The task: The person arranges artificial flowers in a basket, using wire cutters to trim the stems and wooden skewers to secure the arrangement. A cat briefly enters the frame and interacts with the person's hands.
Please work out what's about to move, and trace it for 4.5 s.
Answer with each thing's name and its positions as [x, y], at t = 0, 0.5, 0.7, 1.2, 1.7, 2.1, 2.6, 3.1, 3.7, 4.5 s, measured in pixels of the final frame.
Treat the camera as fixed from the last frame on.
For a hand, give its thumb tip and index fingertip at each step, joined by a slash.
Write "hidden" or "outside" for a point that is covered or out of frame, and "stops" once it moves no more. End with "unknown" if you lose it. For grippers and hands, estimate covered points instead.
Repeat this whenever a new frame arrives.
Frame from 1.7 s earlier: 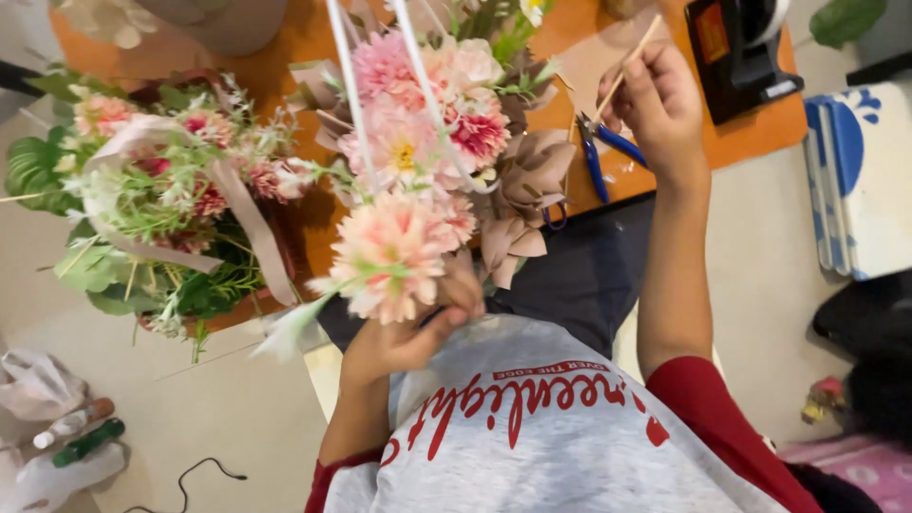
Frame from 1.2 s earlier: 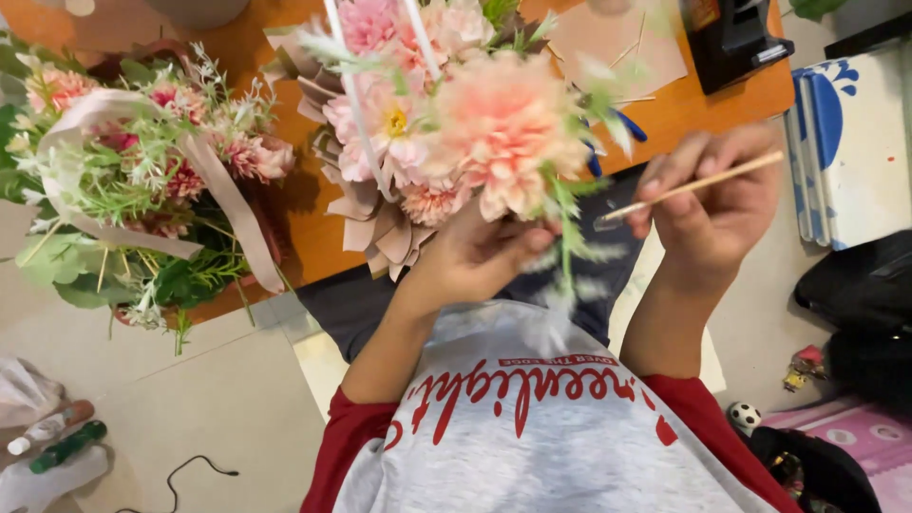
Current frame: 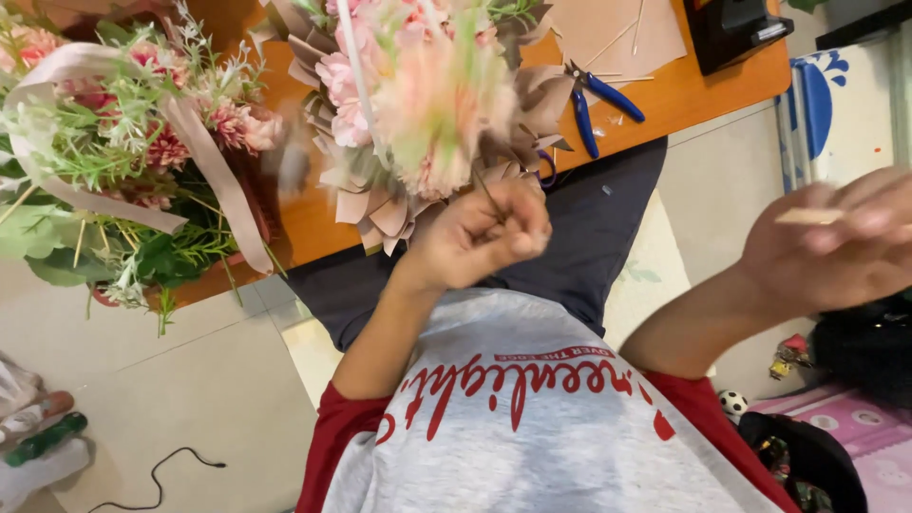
peach artificial flower with stem and white sprigs: [442, 111] [574, 126] [567, 109] [543, 131] [523, 191] [544, 212] [545, 198] [548, 206] [462, 217] [504, 215]
wooden skewer: [809, 217] [722, 249] [701, 249] [656, 253] [683, 233] [633, 218] hidden hidden [624, 174] hidden
left hand: [515, 234]/[527, 233] [596, 230]/[617, 220] [612, 243]/[620, 225] [597, 242]/[606, 227] [561, 260]/[577, 231] [544, 276]/[561, 252] [536, 247]/[541, 251] [531, 246]/[535, 257] [472, 252]/[493, 231] [481, 256]/[518, 220]
right hand: [851, 229]/[870, 215] [693, 251]/[754, 237] [675, 259]/[735, 240] [643, 263]/[684, 261] [667, 238]/[658, 202] [627, 243]/[631, 235] [628, 181]/[622, 165] [603, 234]/[603, 233] [642, 145]/[631, 124] [649, 166]/[634, 132]

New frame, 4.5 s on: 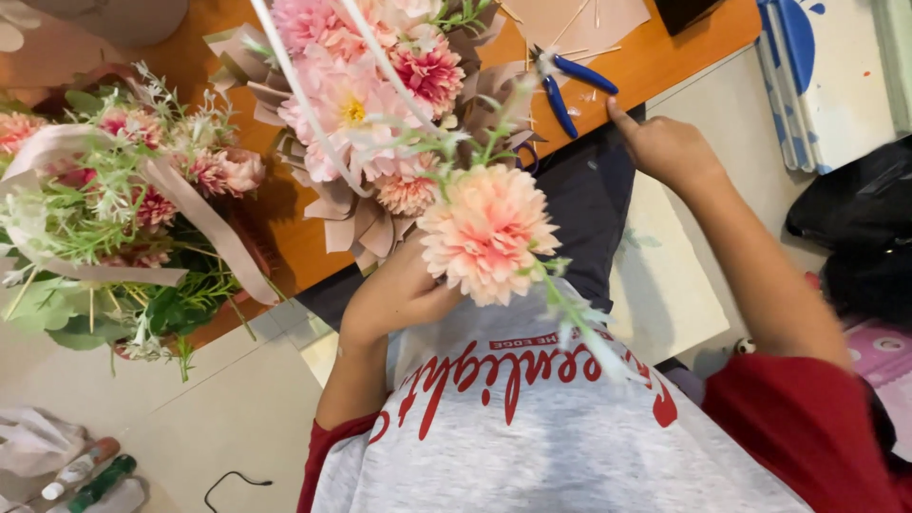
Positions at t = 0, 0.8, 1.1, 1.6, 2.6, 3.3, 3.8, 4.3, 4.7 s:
peach artificial flower with stem and white sprigs: [487, 234] [495, 153] [475, 143] [439, 157] [429, 150] [443, 152] [452, 170] [491, 176] [497, 173]
wooden skewer: hidden [611, 241] [604, 262] [575, 246] [522, 229] [529, 221] [530, 225] hidden hidden
blue-handled wire cutters: [561, 80] [561, 80] [561, 80] [561, 80] [551, 77] [591, 253] [557, 258] [561, 256] [567, 262]
left hand: [471, 277]/[502, 235] [561, 265]/[587, 236] [566, 257]/[589, 231] [554, 250]/[559, 235] [525, 231]/[509, 242] [529, 218]/[540, 224] [539, 235]/[545, 222] [518, 264]/[525, 210] [496, 299]/[504, 223]
right hand: [630, 142]/[610, 109] [653, 257]/[636, 242] [645, 278]/[631, 271] [593, 263]/[583, 249] [558, 121]/[572, 58] [677, 294]/[542, 242] [647, 300]/[515, 249] [607, 304]/[525, 251] [605, 301]/[541, 245]

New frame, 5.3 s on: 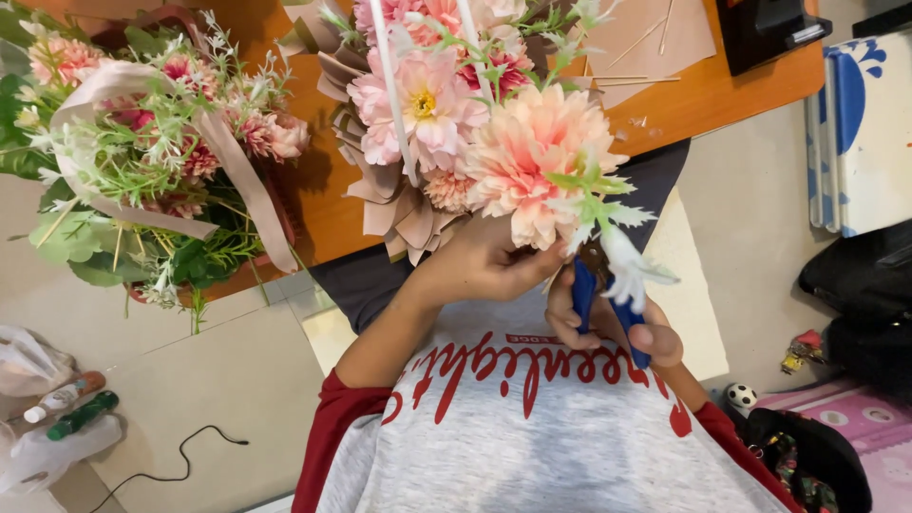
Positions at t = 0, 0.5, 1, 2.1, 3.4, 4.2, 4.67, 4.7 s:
peach artificial flower with stem and white sprigs: [544, 164] [543, 170] [547, 178] [528, 158] [541, 170] [549, 139] [551, 187] [562, 187]
wooden skewer: hidden hidden hidden [566, 235] [561, 272] [574, 248] [571, 266] [575, 267]
blue-handled wire cutters: [601, 288] [607, 290] [613, 294] [603, 277] [600, 290] [619, 298] [692, 103] [683, 100]
left hand: [566, 250]/[566, 251] [550, 264]/[556, 248] [551, 259]/[555, 256] [547, 251]/[551, 255] [563, 246]/[536, 256] [551, 252]/[566, 255] [570, 275]/[560, 293] [572, 272]/[565, 290]
right hand: [636, 332]/[558, 291] [634, 314]/[563, 263] [631, 260]/[588, 226] [639, 307]/[577, 245] [634, 308]/[563, 262] [667, 316]/[592, 287] [671, 133]/[703, 79] [664, 129]/[694, 75]

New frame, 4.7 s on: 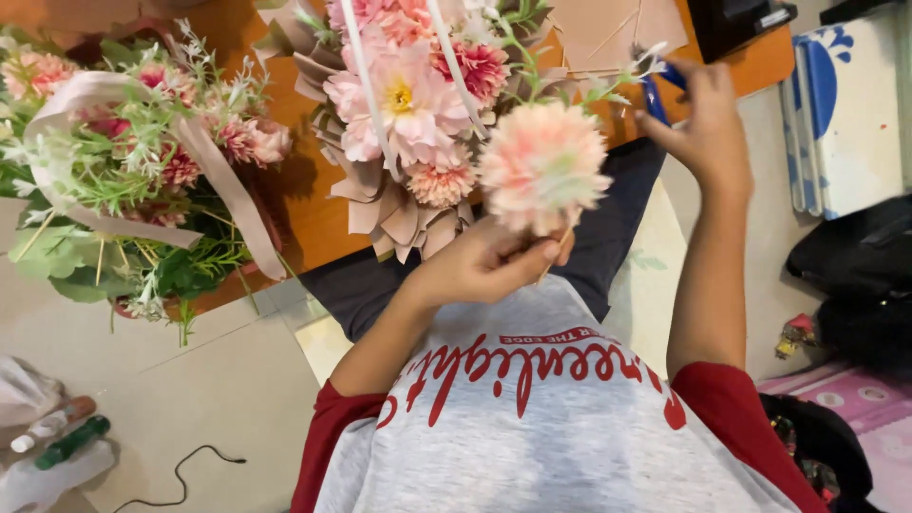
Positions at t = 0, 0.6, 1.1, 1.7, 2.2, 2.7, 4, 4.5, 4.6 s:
peach artificial flower with stem and white sprigs: [543, 167] [549, 138] [547, 69] [590, 94] [743, 55] [808, 126] [646, 121] [647, 128] [653, 129]
wooden skewer: [560, 245] [564, 223] [604, 232] [550, 239] [599, 199] [582, 220] [523, 234] stops
blue-handled wire cutters: [660, 83] [624, 75] stops
left hand: [558, 249]/[553, 269] [563, 224]/[563, 242] [552, 172]/[620, 145] [570, 202]/[599, 145] [573, 215]/[570, 240] [570, 223]/[603, 210] [513, 244]/[516, 260] stops
right hand: [644, 115]/[670, 61] [625, 171]/[609, 145] [607, 218]/[607, 203] [558, 223]/[573, 211] [587, 213]/[588, 195] [581, 221]/[585, 204] outside/[770, 8] [790, 10]/[783, 36] [789, 22]/[783, 45]

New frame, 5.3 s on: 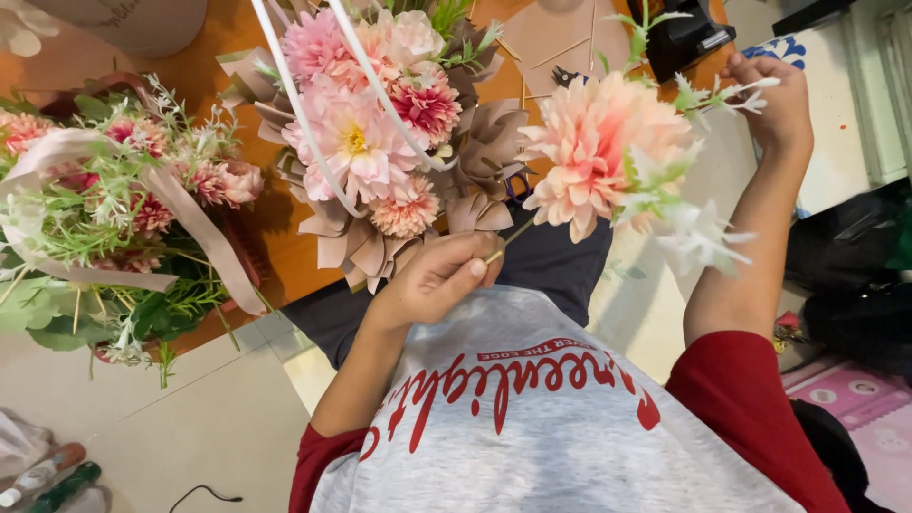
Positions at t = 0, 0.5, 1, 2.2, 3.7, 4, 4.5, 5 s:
peach artificial flower with stem and white sprigs: [601, 154] [602, 146] [600, 142] [727, 100] [761, 166] [775, 201] [754, 222] [704, 165]
wooden skewer: [492, 258] [494, 254] [493, 255] [561, 237] [567, 244] [560, 257] [543, 270] [530, 260]
piece of clear tape: hidden hidden hidden [622, 272] [574, 244] [573, 243] [555, 255] [538, 256]
left hand: [481, 266]/[490, 279] [485, 261]/[488, 281] [483, 261]/[488, 280] [548, 248]/[548, 270] [551, 252]/[548, 266] [553, 263]/[546, 274] [532, 271]/[526, 284] [512, 264]/[541, 255]
right hand: [730, 67]/[728, 75] [720, 80]/[727, 83] [717, 68]/[717, 80] [638, 278]/[627, 255] [568, 250]/[585, 232] [568, 250]/[576, 232] [561, 282]/[581, 150] [538, 269]/[537, 240]

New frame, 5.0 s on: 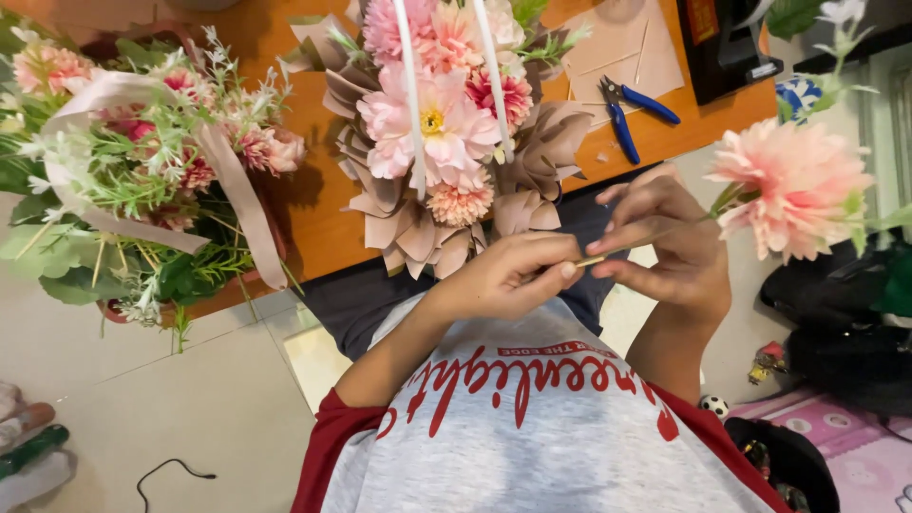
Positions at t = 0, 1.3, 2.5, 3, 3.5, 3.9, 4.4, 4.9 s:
peach artificial flower with stem and white sprigs: [784, 188] [739, 145] [731, 224] [695, 269] [778, 297] [794, 290] [783, 280] [757, 290]
wooden skewer: [587, 262] [573, 245] [559, 258] [567, 266] [576, 274] [582, 281] [582, 295] [582, 275]
left hand: [567, 264]/[598, 259] [559, 250]/[562, 264] [555, 256]/[559, 280] [552, 282]/[540, 315] [577, 294]/[575, 315] [576, 280]/[595, 290] [566, 292]/[565, 318] [567, 280]/[558, 292]
right hand: [594, 272]/[598, 243] [578, 243]/[582, 237] [565, 265]/[566, 251] [566, 299]/[554, 291] [592, 308]/[586, 300] [592, 300]/[588, 287] [583, 311]/[574, 288] [570, 298]/[574, 280]

